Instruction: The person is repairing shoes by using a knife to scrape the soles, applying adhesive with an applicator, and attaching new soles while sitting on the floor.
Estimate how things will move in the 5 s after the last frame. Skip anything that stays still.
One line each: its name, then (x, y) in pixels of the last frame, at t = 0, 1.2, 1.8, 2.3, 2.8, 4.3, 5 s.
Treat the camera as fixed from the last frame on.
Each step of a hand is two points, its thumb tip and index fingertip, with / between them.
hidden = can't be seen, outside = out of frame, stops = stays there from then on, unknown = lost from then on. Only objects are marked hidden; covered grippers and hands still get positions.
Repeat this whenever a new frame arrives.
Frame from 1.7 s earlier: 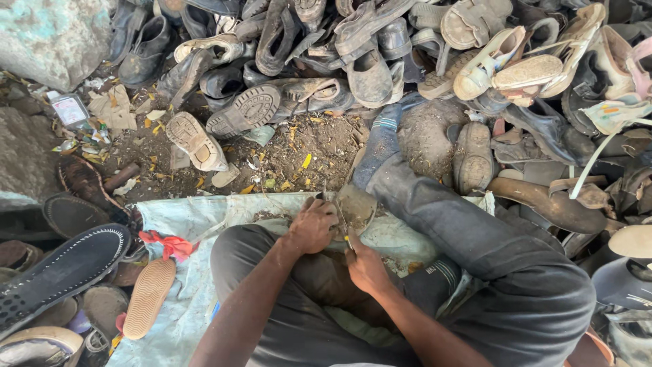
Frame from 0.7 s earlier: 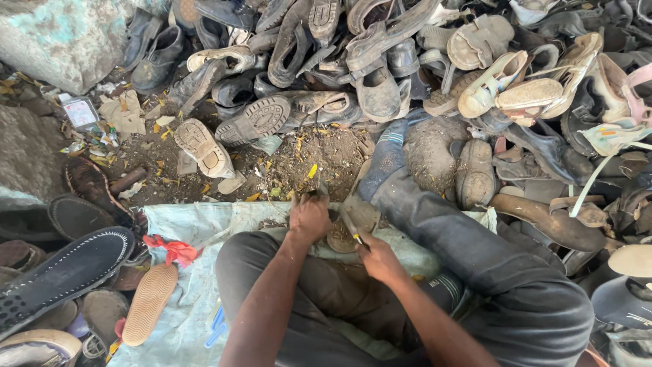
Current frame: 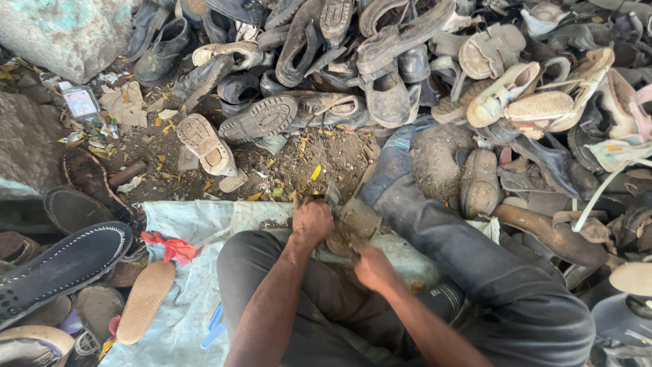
knife with yellow-banded handle: (350, 245) (390, 237) (388, 245) (380, 249) (360, 264) (381, 243) (389, 245)
dusty brown shoe sole: (354, 224) (346, 220) (345, 209) outside hidden hidden hidden
dusty grey shoe upper piece: (324, 200) (436, 248) hidden hidden hidden hidden hidden
dusty black slip-on shoe with stitched sole: (387, 98) (387, 98) (387, 98) (387, 98) (387, 98) (316, 201) (347, 211)
left hand: (326, 214)/(322, 213) (452, 257)/(454, 250) (327, 217)/(325, 217) (37, 260)/(25, 250) (380, 130)/(352, 122) (303, 208)/(294, 195) (347, 236)/(343, 228)
right hand: (355, 254)/(351, 239) (390, 269)/(393, 249) (386, 261)/(391, 238) (377, 265)/(382, 244) (359, 277)/(364, 258) (375, 256)/(383, 237) (383, 261)/(392, 238)

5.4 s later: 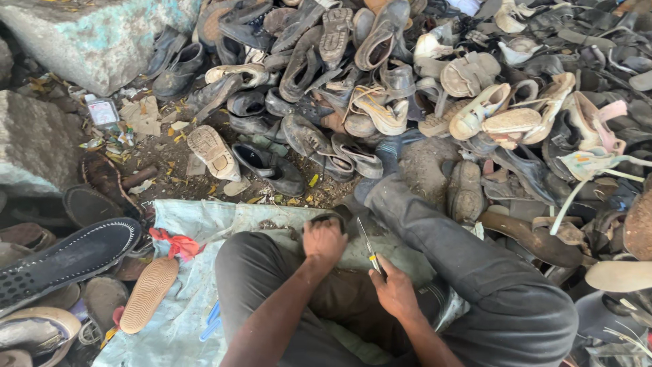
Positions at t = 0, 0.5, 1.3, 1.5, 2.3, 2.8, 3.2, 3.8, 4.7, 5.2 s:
knife with yellow-banded handle: (373, 258) (364, 236) (368, 258) (363, 255) (358, 269) (344, 279) (351, 257) (361, 271) (366, 293) (362, 285)
dusty black slip-on shoe with stitched sole: (336, 219) (339, 222) (339, 224) (340, 222) (344, 221) (345, 222) (341, 224) (348, 227) (367, 231) (373, 235)
left hand: (345, 235)/(335, 224) (350, 240)/(343, 234) (348, 243)/(339, 238) (347, 242)/(338, 238) (346, 236)/(339, 234) (346, 235)/(340, 229) (342, 242)/(339, 239) (353, 236)/(345, 229) (371, 234)/(364, 244) (368, 227)/(367, 230)
right hand: (372, 271)/(377, 254) (369, 247)/(368, 232) (372, 268)/(370, 251) (367, 265)/(366, 250) (358, 272)/(351, 268) (343, 290)/(338, 285) (352, 266)/(349, 267) (360, 277)/(358, 268) (363, 301)/(368, 288) (357, 293)/(360, 282)

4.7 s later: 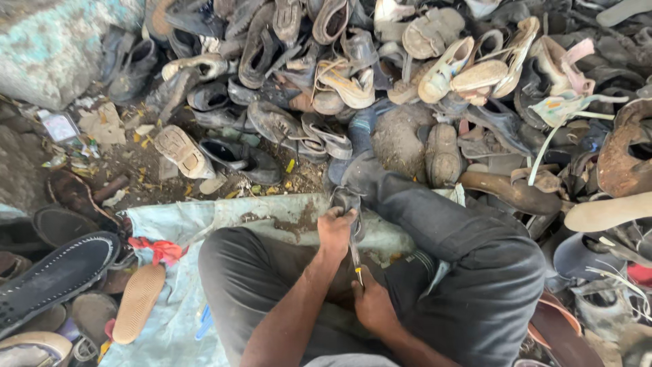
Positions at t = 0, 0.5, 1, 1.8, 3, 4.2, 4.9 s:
knife with yellow-banded handle: (358, 269) (353, 262) (355, 256) (365, 226) (336, 235) (351, 226) (343, 225)
dusty black slip-on shoe with stitched sole: (346, 209) (352, 212) (352, 214) (313, 211) (311, 213) (338, 192) (323, 201)
left hand: (355, 211)/(349, 222) (351, 205)/(350, 208) (341, 232)/(345, 223) (349, 212)/(344, 205) (318, 196)/(318, 195) (335, 209)/(329, 202) (330, 203)/(327, 201)
right hand: (356, 278)/(359, 264) (349, 270)/(351, 259) (351, 266)/(350, 261) (366, 233)/(366, 222) (340, 251)/(340, 240) (351, 236)/(351, 224) (341, 238)/(341, 230)

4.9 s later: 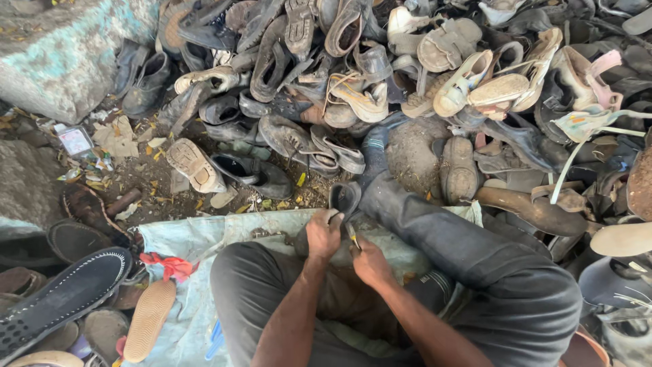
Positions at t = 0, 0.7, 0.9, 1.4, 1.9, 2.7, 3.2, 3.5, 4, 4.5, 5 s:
knife with yellow-banded handle: (354, 236) (338, 272) (339, 271) (354, 251) (351, 271) (351, 282) (347, 223) (350, 240) (343, 243) (335, 246) (362, 247)
dusty black slip-on shoe with stitched sole: (334, 212) (325, 206) (327, 210) (341, 213) (344, 221) (339, 217) (338, 215) (338, 219) (343, 220) (339, 226) (338, 230)
dusty black shoe upper piece: hidden hidden hidden hidden hidden (323, 202) (317, 203) (315, 205) (317, 207) (309, 212) (216, 220)
left hand: (341, 214)/(337, 213) (323, 208)/(314, 201) (322, 236)/(318, 221) (354, 229)/(347, 222) (351, 228)/(350, 224) (338, 223)/(329, 223) (324, 226)/(319, 226) (325, 226)/(318, 226) (321, 229)/(313, 222) (312, 235)/(303, 228) (249, 226)/(239, 232)
right hand: (352, 249)/(352, 242) (341, 285)/(339, 272) (340, 281)/(337, 267) (352, 258)/(353, 255) (346, 283)/(345, 282) (350, 297)/(356, 277) (349, 233)/(350, 222) (351, 249)/(353, 234) (347, 254)/(346, 247) (339, 256)/(338, 250) (370, 266)/(369, 250)

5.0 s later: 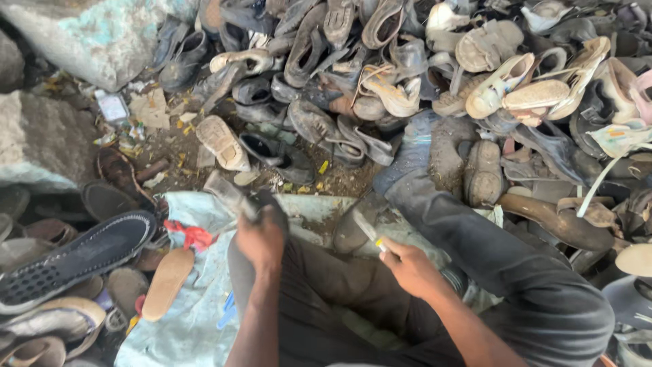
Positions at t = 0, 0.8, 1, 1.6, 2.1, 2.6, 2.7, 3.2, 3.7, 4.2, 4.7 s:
knife with yellow-banded handle: (378, 242) (374, 244) (393, 244) (397, 233) (381, 228) (389, 234) (380, 236) (371, 252) (395, 225) (394, 227) (385, 235)
dusty black slip-on shoe with stitched sole: (356, 224) (356, 224) (356, 224) (356, 224) (354, 222) (153, 213) (19, 243) hidden hidden hidden hidden
dusty black shoe upper piece: (239, 199) (342, 186) (336, 194) hidden hidden hidden hidden hidden hidden hidden hidden
worn grey-black low shoe: (366, 141) (366, 141) (366, 141) (366, 141) (366, 141) (366, 141) (366, 141) (359, 134) (336, 211) (344, 198) (348, 201)
left hand: (270, 208)/(260, 213) (349, 223)/(339, 202) (321, 220)/(320, 209) (624, 251)/outside (338, 224)/(333, 223) (148, 269)/(135, 251) (97, 274)/(76, 264) (373, 141)/(344, 142) (312, 216)/(306, 201) (342, 217)/(332, 201) (354, 212)/(350, 195)
right hand: (385, 261)/(384, 246) (377, 256)/(371, 242) (393, 253)/(389, 243) (399, 246)/(404, 235) (381, 243)/(387, 227) (386, 248)/(392, 233) (378, 250)/(384, 235) (370, 262)/(376, 247) (390, 240)/(391, 229) (389, 240)/(394, 227) (384, 247)/(389, 231)

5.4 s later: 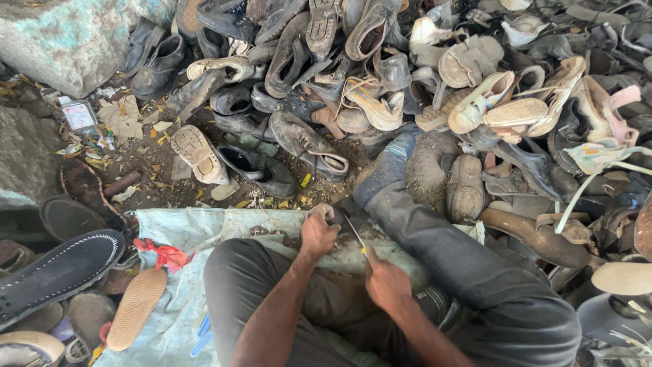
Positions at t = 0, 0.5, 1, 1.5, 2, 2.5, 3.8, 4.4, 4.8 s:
knife with yellow-banded handle: (364, 251) (362, 252) (354, 253) (344, 249) (337, 271) (340, 271) (383, 262) (375, 256) (372, 261)
worn grey-black low shoe: (340, 216) (342, 215) (342, 214) (341, 214) (339, 217) (342, 223) (360, 220) (359, 228) (360, 230)
left hand: (337, 226)/(330, 217) (337, 225)/(328, 216) (337, 224)/(328, 215) (336, 223)/(327, 216) (337, 221)/(324, 215) (341, 222)/(328, 213) (368, 237)/(362, 206) (366, 241)/(359, 217) (368, 243)/(360, 217)
right hand: (365, 264)/(368, 244) (361, 259)/(359, 252) (352, 256)/(348, 256) (345, 258)/(340, 261) (334, 277)/(332, 275) (335, 281)/(334, 288) (378, 276)/(381, 264) (374, 265)/(374, 262) (370, 275)/(373, 269)

